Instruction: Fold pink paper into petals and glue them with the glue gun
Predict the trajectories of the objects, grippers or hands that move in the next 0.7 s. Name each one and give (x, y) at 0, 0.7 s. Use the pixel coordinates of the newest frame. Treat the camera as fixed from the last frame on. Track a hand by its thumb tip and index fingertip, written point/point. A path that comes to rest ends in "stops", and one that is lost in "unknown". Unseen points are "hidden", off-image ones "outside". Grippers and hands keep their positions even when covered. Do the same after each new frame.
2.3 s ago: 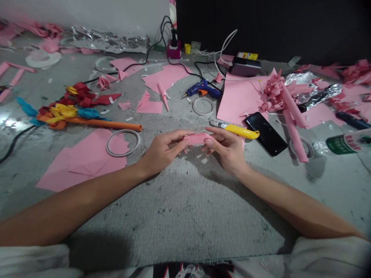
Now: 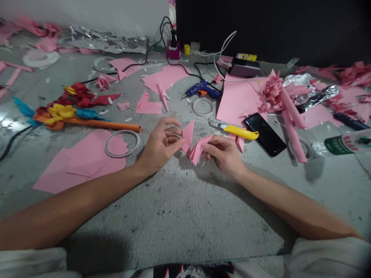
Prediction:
left hand: (186, 141)/(185, 132) (187, 141)/(186, 145)

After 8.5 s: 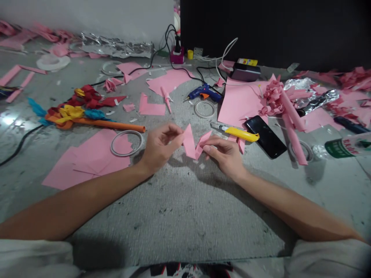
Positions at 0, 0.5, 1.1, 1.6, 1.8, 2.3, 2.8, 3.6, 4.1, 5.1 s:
folded pink paper strip: (195, 144) (197, 150) (200, 147) (194, 144) (197, 137) (197, 138) (195, 143) (198, 149) (198, 144) (195, 143)
left hand: (187, 136)/(184, 140) (193, 146)/(192, 149) (201, 160)/(201, 140) (191, 145)/(191, 135) (189, 142)/(182, 133) (187, 140)/(186, 139) (193, 149)/(198, 134) (193, 145)/(198, 145) (191, 145)/(199, 138) (192, 147)/(190, 140)
right hand: (202, 148)/(201, 147) (199, 153)/(197, 153) (200, 152)/(210, 150) (203, 145)/(204, 142) (207, 141)/(206, 137) (206, 141)/(204, 137) (203, 145)/(201, 138) (202, 147)/(197, 141) (206, 145)/(208, 145) (205, 144)/(204, 146)

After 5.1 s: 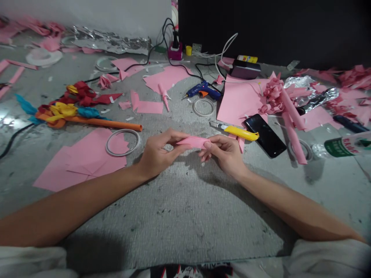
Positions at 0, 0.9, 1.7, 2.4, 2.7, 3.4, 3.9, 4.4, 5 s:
folded pink paper strip: (194, 142) (195, 144) (194, 154) (198, 156) (198, 149) (195, 152) (193, 148) (195, 146) (193, 155)
left hand: (191, 147)/(189, 139) (187, 143)/(187, 138) (188, 150)/(183, 161) (192, 155)/(185, 164) (191, 153)/(194, 146) (191, 151)/(189, 150) (188, 144)/(188, 152) (188, 139)/(186, 151) (195, 154)/(192, 161)
right hand: (204, 143)/(203, 145) (201, 147)/(202, 152) (197, 154)/(194, 155) (197, 157)/(198, 167) (202, 150)/(201, 159) (199, 153)/(198, 163) (198, 151)/(198, 148) (203, 150)/(202, 143) (198, 158)/(195, 154)

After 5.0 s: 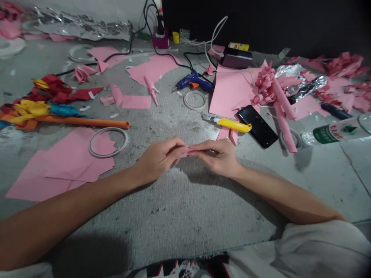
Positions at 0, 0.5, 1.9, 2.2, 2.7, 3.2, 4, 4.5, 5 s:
folded pink paper strip: (185, 151) (188, 156) (179, 144) (168, 150) (161, 140) (166, 143) (171, 137) (166, 144) (171, 144)
folded pink paper piece: (234, 137) (234, 137) (239, 152) (185, 153) (159, 143) hidden hidden hidden hidden
folded pink paper piece: (223, 134) (223, 134) (223, 134) (223, 134) (223, 134) (223, 138) (204, 152) (165, 153) (172, 158)
left hand: (187, 150)/(185, 157) (186, 156)/(181, 162) (180, 135)/(182, 149) (172, 131)/(180, 140) (163, 127)/(169, 132) (172, 128)/(176, 138) (170, 128)/(175, 143) (162, 127)/(179, 133) (176, 131)/(180, 133)
right hand: (191, 154)/(187, 150) (191, 154)/(190, 159) (246, 151)/(246, 162) (197, 152)/(200, 165) (168, 159)/(169, 162) (217, 136)/(216, 137) (209, 154)/(206, 154) (165, 143)/(175, 146) (165, 147)/(176, 143)

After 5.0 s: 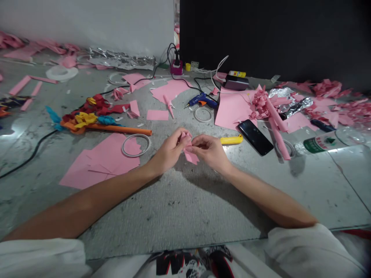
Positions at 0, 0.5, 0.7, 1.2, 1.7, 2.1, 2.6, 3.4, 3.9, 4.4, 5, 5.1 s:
folded pink paper strip: (188, 147) (200, 146) (199, 154) (196, 156) (195, 157) (197, 157) (196, 157) (197, 157) (197, 162) stops
left hand: (193, 137)/(195, 139) (197, 153)/(197, 149) (197, 157)/(192, 162) (195, 160)/(197, 158) (192, 160)/(197, 158) (193, 160)/(196, 159) (194, 160)/(194, 158) (192, 160)/(198, 158) (199, 165)/(188, 167) (197, 164)/(188, 168) stops
right hand: (185, 149)/(190, 147) (196, 149)/(198, 150) (202, 155)/(199, 156) (204, 158)/(197, 159) (207, 159)/(198, 159) (208, 159)/(199, 160) (207, 159)/(198, 160) (203, 158)/(198, 156) (206, 161)/(198, 165) (203, 162)/(200, 164) (201, 166)/(203, 171) (201, 165)/(204, 171)

